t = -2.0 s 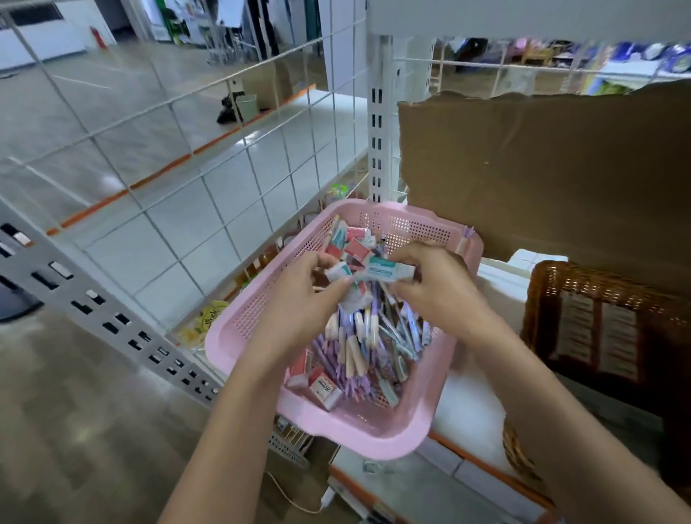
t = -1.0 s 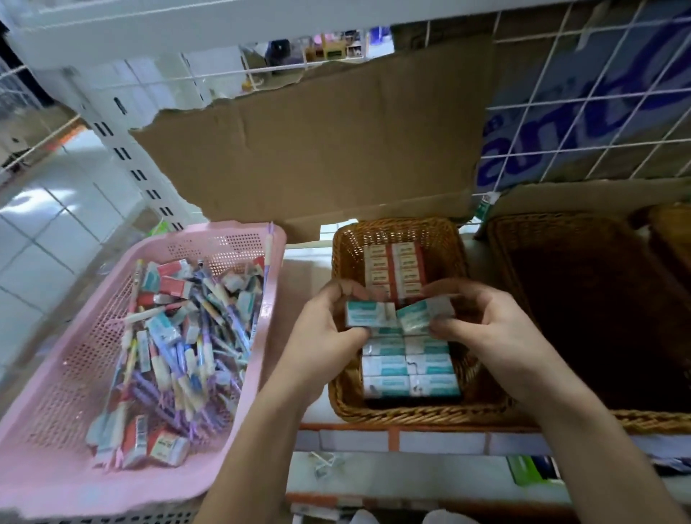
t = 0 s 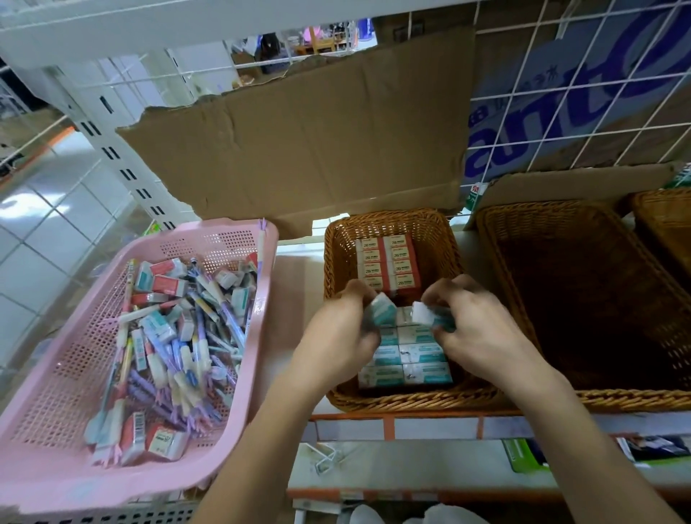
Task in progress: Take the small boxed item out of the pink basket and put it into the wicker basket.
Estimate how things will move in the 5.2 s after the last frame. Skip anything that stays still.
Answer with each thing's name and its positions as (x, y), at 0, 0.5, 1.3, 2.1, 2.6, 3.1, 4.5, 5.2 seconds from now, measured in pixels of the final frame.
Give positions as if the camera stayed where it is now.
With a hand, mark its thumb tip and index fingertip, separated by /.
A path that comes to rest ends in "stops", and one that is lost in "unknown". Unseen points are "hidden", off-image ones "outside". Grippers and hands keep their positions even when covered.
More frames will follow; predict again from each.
teal and white boxed eraser: (381, 310) (384, 333) stops
teal and white boxed eraser: (432, 316) (416, 337) (412, 332) stops
teal and white boxed eraser: (158, 327) (158, 327) (158, 327) (158, 327) (158, 327) (158, 327) (259, 282) (373, 326)
teal and white boxed eraser: (240, 299) (240, 299) (240, 299) (240, 299) (240, 299) hidden (304, 274) (419, 325)
left hand: (380, 322)/(378, 289) (374, 332)/(381, 303) (383, 332)/(388, 308) (369, 323)/(372, 302) (371, 324)/(380, 295) (255, 313)/(255, 289) (272, 292)/(268, 263) (371, 330)/(383, 298)
right hand: (429, 319)/(420, 291) (428, 331)/(409, 309) (423, 327)/(416, 299) (419, 332)/(417, 305) (422, 331)/(418, 305) (272, 309)/(268, 297) (303, 275)/(293, 265) (428, 310)/(413, 307)

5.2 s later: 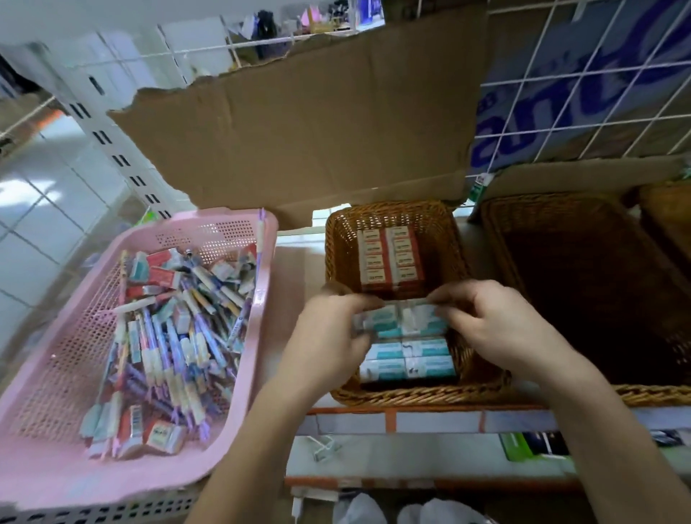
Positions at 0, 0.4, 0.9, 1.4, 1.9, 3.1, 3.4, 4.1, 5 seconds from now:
teal and white boxed eraser: (377, 320) (388, 351) (393, 346) (394, 345) (393, 345) hidden hidden hidden (392, 346)
teal and white boxed eraser: (423, 319) (428, 345) (423, 342) (422, 344) (423, 344) hidden hidden hidden (421, 344)
teal and white boxed eraser: (134, 341) (134, 341) (134, 341) (134, 341) (134, 341) hidden hidden (220, 276) (379, 323)
teal and white boxed eraser: hidden hidden hidden hidden hidden hidden hidden (273, 262) (440, 323)
left hand: (374, 323)/(386, 291) (368, 345)/(376, 328) (380, 336)/(381, 314) (379, 334)/(383, 315) (379, 338)/(383, 317) (116, 342)/(117, 330) (141, 342)/(126, 335) (210, 272)/(237, 261) (396, 311)/(393, 298)
right hand: (433, 304)/(417, 300) (429, 332)/(431, 313) (433, 334)/(429, 309) (431, 336)/(431, 311) (432, 335)/(436, 311) (234, 275)/(226, 274) (235, 277)/(230, 278) (273, 282)/(266, 249) (432, 329)/(424, 290)

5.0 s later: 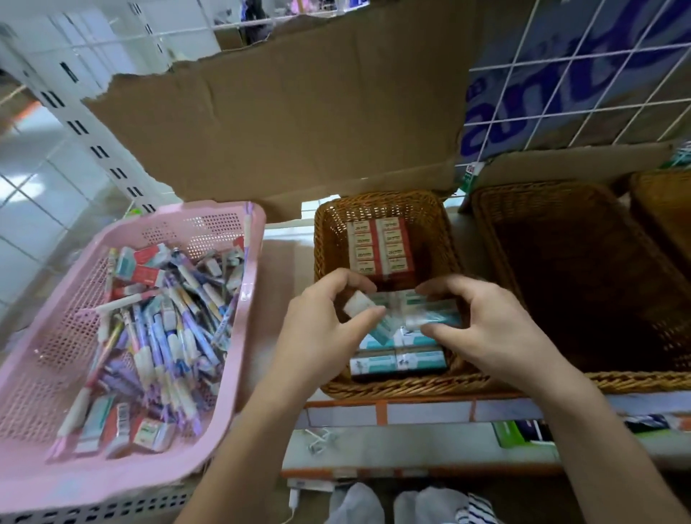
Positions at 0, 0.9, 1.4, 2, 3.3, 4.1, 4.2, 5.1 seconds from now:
teal and white boxed eraser: (367, 314) (381, 358) (382, 358) (383, 358) hidden hidden hidden (374, 360)
teal and white boxed eraser: (430, 313) (421, 354) (420, 355) (416, 355) hidden hidden hidden (422, 357)
red and white boxed eraser: (152, 434) (152, 434) (152, 434) (152, 434) (153, 433) (76, 364) (76, 339) (358, 234)
red and white boxed eraser: (128, 291) (128, 291) (128, 291) (128, 291) hidden (136, 306) (140, 297) (415, 228)
left hand: (384, 302)/(382, 289) (362, 339)/(364, 322) (360, 345)/(364, 331) (362, 343)/(368, 328) (145, 446)/(150, 403) (101, 346)/(101, 346) (100, 332)/(91, 313) (365, 251)/(353, 223)
right hand: (421, 320)/(413, 281) (417, 352)/(410, 319) (430, 350)/(415, 323) (424, 348)/(412, 315) (184, 306)/(136, 305) (153, 322)/(134, 290) (149, 313)/(130, 276) (397, 238)/(411, 212)

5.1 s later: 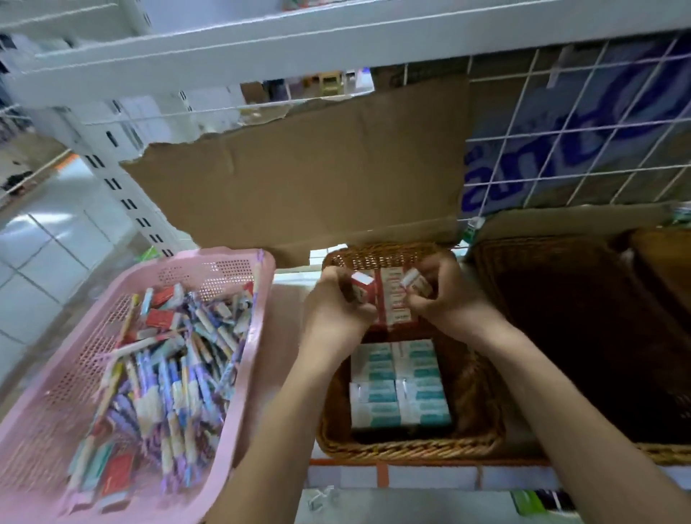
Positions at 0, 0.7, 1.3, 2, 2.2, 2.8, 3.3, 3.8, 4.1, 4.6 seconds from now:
red and white boxed eraser: (363, 286) (367, 270) stops
red and white boxed eraser: (417, 283) (392, 268) stops
red and white boxed eraser: (117, 478) (117, 478) (117, 478) (117, 478) (117, 478) (117, 478) (127, 411) (140, 336) (215, 299) (342, 285)
red and white boxed eraser: (162, 320) (162, 320) (162, 320) (162, 320) (162, 320) (162, 320) (164, 325) (193, 310) (269, 285) (395, 275)
left hand: (369, 303)/(358, 275) (346, 266)/(356, 262) (356, 269)/(365, 263) (353, 267)/(362, 261) (338, 259)/(342, 242) (115, 394)/(121, 377) (131, 455)/(104, 460) (144, 351)/(135, 324) (217, 291)/(209, 284) (347, 286)/(342, 271)
right hand: (400, 291)/(415, 266) (386, 266)/(392, 273) (397, 267)/(400, 267) (394, 264)/(396, 263) (362, 263)/(361, 243) (198, 312)/(186, 313) (175, 328)/(158, 311) (202, 332)/(186, 298) (274, 301)/(254, 272) (390, 282)/(393, 266)

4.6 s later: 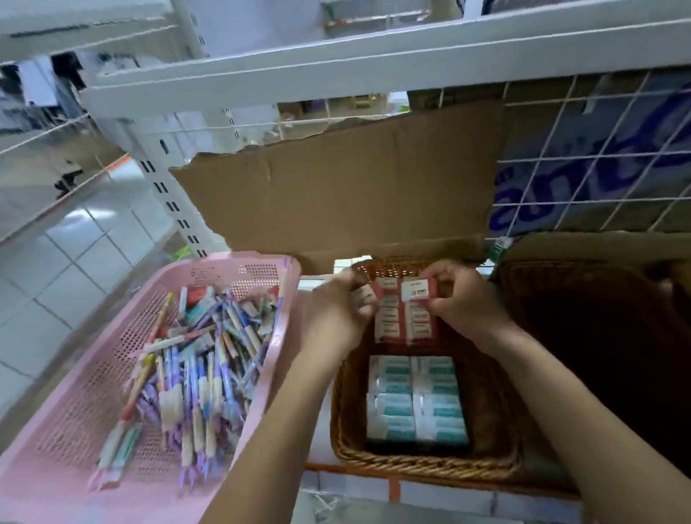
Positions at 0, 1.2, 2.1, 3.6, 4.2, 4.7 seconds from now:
red and white boxed eraser: (366, 295) (393, 296) stops
teal and white boxed eraser: (123, 452) (123, 452) hidden hidden hidden (167, 357)
teal and white boxed eraser: hidden hidden hidden (198, 324) (185, 325) (244, 336)
left hand: (371, 297)/(366, 282) (372, 291)/(379, 282) (193, 376)/(192, 351) (134, 455)/(128, 431) (160, 479)/(147, 444) (175, 349)/(172, 355)
right hand: (413, 296)/(417, 280) (422, 288)/(427, 280) (235, 345)/(234, 330) (219, 317)/(220, 311) (188, 327)/(180, 309) (251, 328)/(220, 313)

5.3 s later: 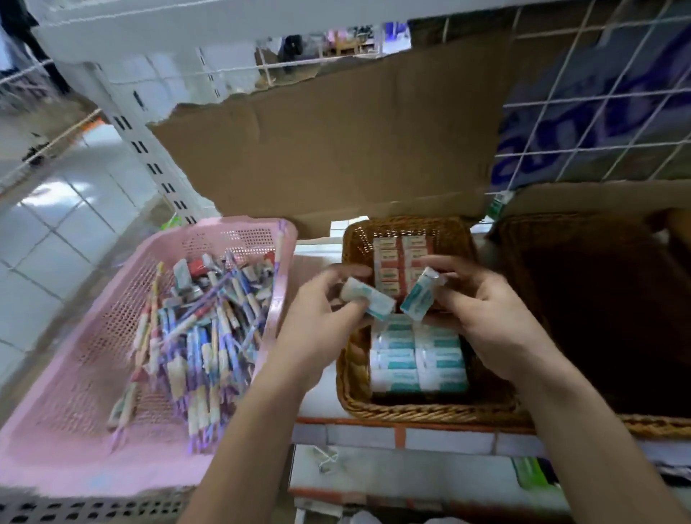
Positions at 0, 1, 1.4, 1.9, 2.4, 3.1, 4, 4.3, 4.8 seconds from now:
teal and white boxed eraser: (368, 298) (394, 313) (396, 317) (403, 321) (403, 321) hidden hidden hidden (385, 318)
teal and white boxed eraser: (422, 294) (449, 317) (430, 314) (427, 322) (426, 322) hidden hidden hidden (421, 317)
red and white boxed eraser: (200, 267) (200, 267) (200, 267) (200, 267) (200, 267) (200, 267) (222, 255) (231, 249) (336, 279)
red and white boxed eraser: (269, 258) (269, 258) (269, 258) (269, 258) (269, 258) (269, 258) (268, 244) (268, 238) (387, 267)
left hand: (366, 298)/(374, 273) (388, 316)/(391, 286) (389, 305)/(389, 283) (385, 315)/(386, 299) (383, 318)/(390, 301) (259, 296)/(264, 282) (195, 259)/(202, 266) (228, 260)/(229, 253) (343, 294)/(340, 266)
right hand: (428, 281)/(413, 261) (444, 305)/(436, 287) (436, 313)/(421, 291) (435, 315)/(424, 302) (433, 316)/(422, 308) (308, 287)/(305, 293) (258, 251)/(245, 245) (266, 243)/(266, 226) (383, 275)/(384, 246)

